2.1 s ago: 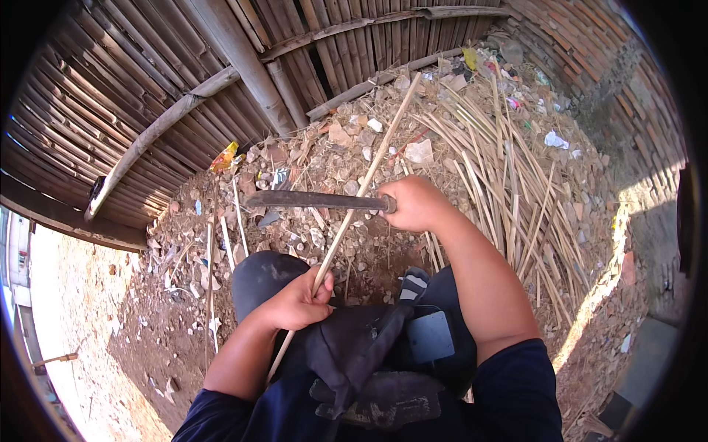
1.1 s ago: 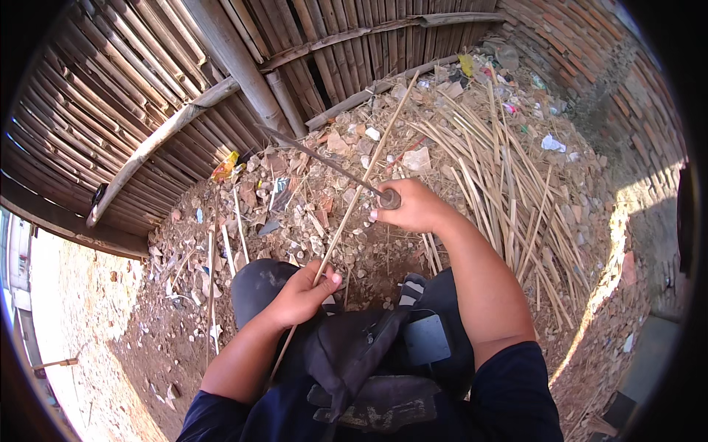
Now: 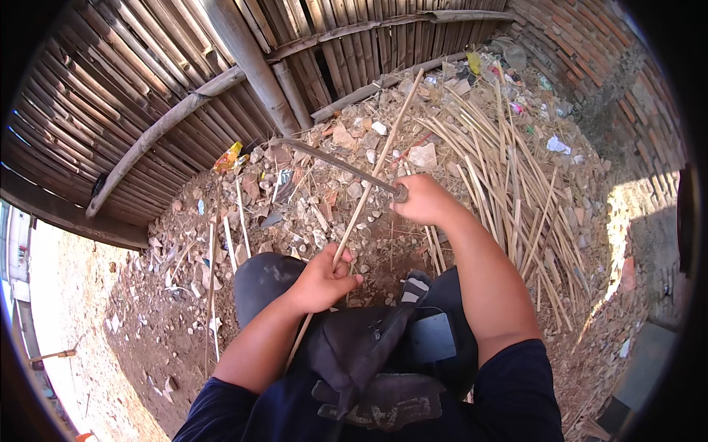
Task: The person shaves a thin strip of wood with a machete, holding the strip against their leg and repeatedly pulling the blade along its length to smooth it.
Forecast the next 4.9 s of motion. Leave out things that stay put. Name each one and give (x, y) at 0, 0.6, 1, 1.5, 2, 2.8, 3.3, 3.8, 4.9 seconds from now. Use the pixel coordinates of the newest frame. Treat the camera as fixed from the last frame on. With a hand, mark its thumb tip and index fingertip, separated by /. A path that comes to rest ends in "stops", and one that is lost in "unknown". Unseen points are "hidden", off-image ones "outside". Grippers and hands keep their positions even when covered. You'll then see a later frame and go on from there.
machete: (352, 169) (341, 180) (343, 181) (329, 207) (373, 145) (341, 189) (341, 175) (321, 219) (323, 210)
left hand: (361, 280)/(351, 262) (356, 286)/(351, 266) (352, 286)/(350, 265) (350, 290)/(351, 266) (356, 283)/(352, 267) (348, 249)/(347, 263) (361, 275)/(348, 262) (356, 273)/(343, 262) (351, 265)/(340, 255)
right hand: (392, 207)/(392, 190) (389, 216)/(388, 207) (389, 214)/(386, 204) (390, 224)/(383, 209) (408, 190)/(406, 174) (393, 212)/(387, 195) (382, 210)/(386, 197) (379, 232)/(376, 219) (378, 227)/(375, 217)

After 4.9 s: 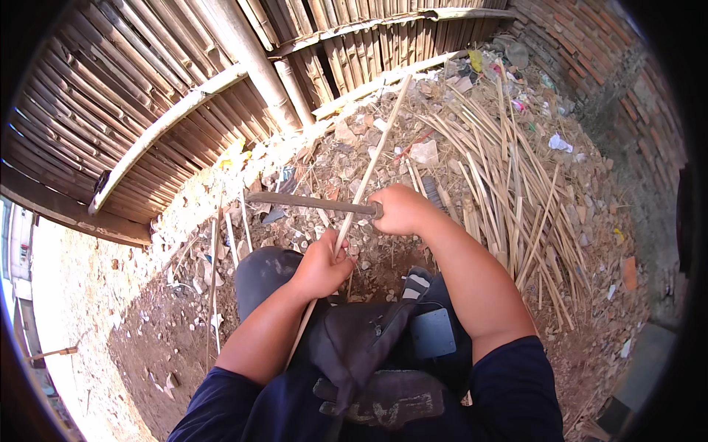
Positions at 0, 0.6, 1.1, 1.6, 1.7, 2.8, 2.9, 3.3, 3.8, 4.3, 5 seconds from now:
machete: (325, 204) (318, 206) (321, 204) (333, 192) (327, 193) (370, 148) (368, 150) (357, 156) (340, 210) (353, 178) (393, 140)
thin bamboo strip: (351, 214) (346, 216) (346, 217) (349, 219) (347, 215) (362, 209) (364, 206) (366, 207) (371, 207) stops
left hand: (352, 260)/(342, 250) (350, 259)/(341, 250) (349, 261)/(341, 250) (350, 261)/(343, 251) (349, 264)/(341, 253) (355, 270)/(348, 257) (355, 270)/(349, 258) (358, 277)/(351, 263) (356, 277)/(349, 266) (357, 272)/(350, 260) (357, 276)/(350, 266)
right hand: (380, 222)/(377, 212) (375, 223)/(373, 213) (377, 219)/(373, 209) (385, 213)/(380, 203) (380, 218)/(376, 207) (406, 188)/(407, 174) (410, 189)/(410, 174) (403, 194)/(402, 183) (398, 218)/(394, 206) (405, 204)/(403, 194) (417, 189)/(420, 180)

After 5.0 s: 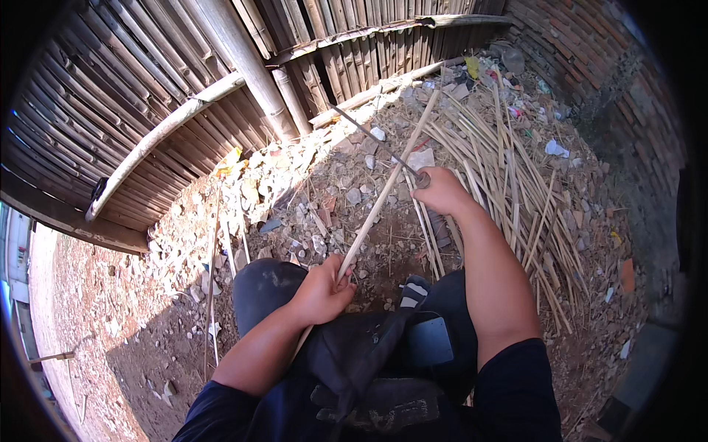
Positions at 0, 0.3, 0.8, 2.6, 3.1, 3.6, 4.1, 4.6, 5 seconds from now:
machete: (388, 150) (350, 188) (419, 133) (384, 164) (435, 129) (402, 139) (368, 180) (408, 135) (415, 128)
thin bamboo strip: (372, 215) (369, 217) (382, 213) (391, 212) (390, 207) (360, 209) (361, 216) (349, 214) (353, 216)
left hand: (354, 287)/(346, 277) (352, 289)/(344, 278) (357, 294)/(350, 282) (379, 285)/(369, 272) (373, 276)/(363, 268) (354, 223)/(349, 225) (356, 229)/(357, 239) (358, 235)/(354, 234) (357, 245)/(353, 233)
right hand: (413, 199)/(415, 190) (398, 216)/(399, 205) (424, 185)/(428, 172) (430, 200)/(431, 184) (434, 183)/(444, 170) (429, 186)/(436, 173) (414, 212)/(414, 194) (426, 188)/(430, 180) (428, 176)/(434, 165)

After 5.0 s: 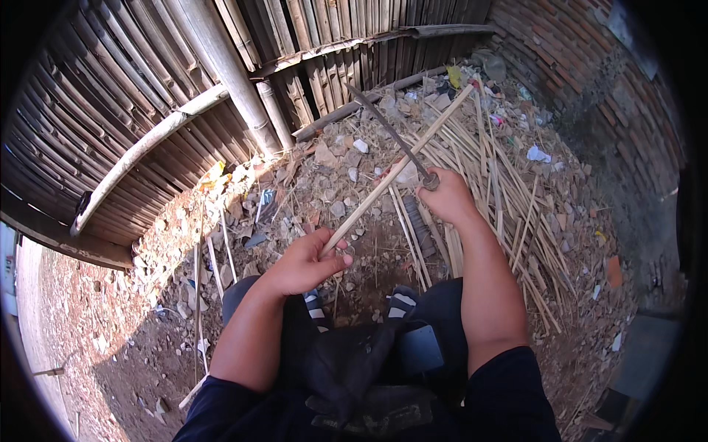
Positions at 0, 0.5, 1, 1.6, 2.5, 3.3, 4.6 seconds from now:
machete: (400, 143) (348, 187) (394, 144) (349, 179) (335, 180) (329, 201) (343, 171)
thin bamboo strip: (341, 232) (336, 235) (342, 229) (344, 230) (332, 228) (317, 220) (329, 226)
left hand: (346, 261)/(341, 249) (348, 262)/(341, 251) (344, 265)/(342, 247) (349, 269)/(341, 255) (346, 263)/(336, 245) (333, 240)/(327, 234) (336, 262)/(331, 245)
right hand: (414, 191)/(419, 179) (401, 208)/(406, 200) (410, 199)/(412, 189) (400, 201)/(404, 196) (388, 209)/(386, 196) (384, 223)/(394, 208) (387, 216)/(387, 206)

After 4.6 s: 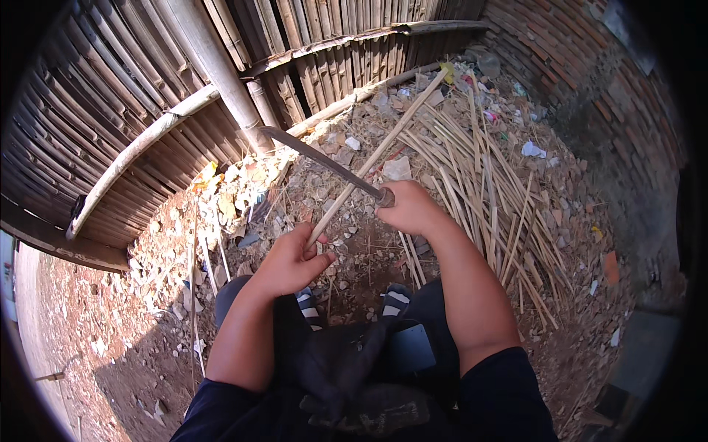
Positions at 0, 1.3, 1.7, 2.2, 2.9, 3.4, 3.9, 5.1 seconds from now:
machete: (336, 168) (334, 181) (347, 168) (350, 179) (333, 182) (358, 157) (331, 189) (346, 174)
thin bamboo strip: (322, 224) (323, 227) (328, 229) (332, 235) (323, 230) (330, 231) stops
left hand: (329, 260)/(324, 243) (331, 262)/(322, 245) (333, 262)/(320, 244) (343, 253)/(324, 250) (335, 244)/(319, 241) (338, 257)/(324, 245) (337, 258)/(322, 245) (341, 268)/(327, 256)
right hand: (381, 214)/(381, 203) (394, 207)/(396, 200) (397, 206)/(400, 201) (396, 218)/(394, 199) (387, 212)/(388, 203) (390, 209)/(391, 203) (384, 217)/(386, 210) (398, 207)/(401, 198)

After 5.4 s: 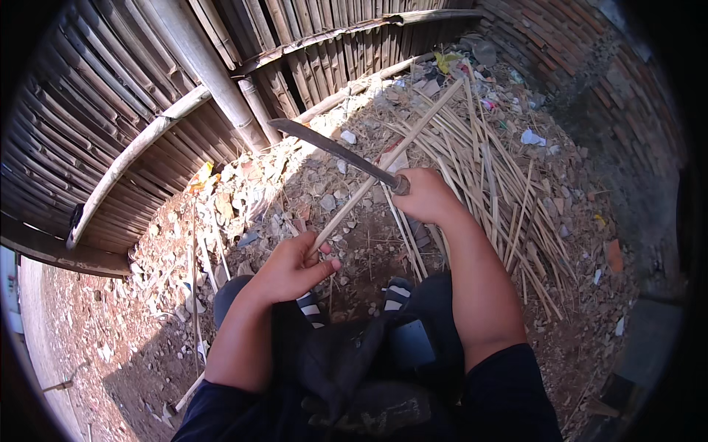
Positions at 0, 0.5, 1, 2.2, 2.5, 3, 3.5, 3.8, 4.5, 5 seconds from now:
machete: (350, 157) (369, 147) (387, 132) (482, 112) (463, 109) (458, 102) (486, 107) (524, 113) (414, 73) (389, 96)
thin bamboo strip: (329, 229) (326, 240) (312, 237) (167, 198) (298, 123) (401, 133) (435, 152) (453, 155) (270, 97) (266, 164)
left hand: (338, 266)/(326, 256) (307, 296)/(299, 291) (272, 315)/(268, 311) (247, 208)/(246, 204) (325, 229)/(317, 229) (369, 281)/(361, 274) (392, 278)/(396, 262) (388, 256)/(384, 250) (278, 102)/(284, 106) (257, 220)/(263, 236)
right hand: (405, 193)/(407, 185) (413, 196)/(412, 184) (416, 190)/(415, 170) (439, 140)/(440, 146) (420, 146)/(414, 136) (416, 151)/(406, 131) (440, 147)/(434, 139) (478, 138)/(471, 131) (426, 150)/(437, 153) (401, 169)/(410, 160)

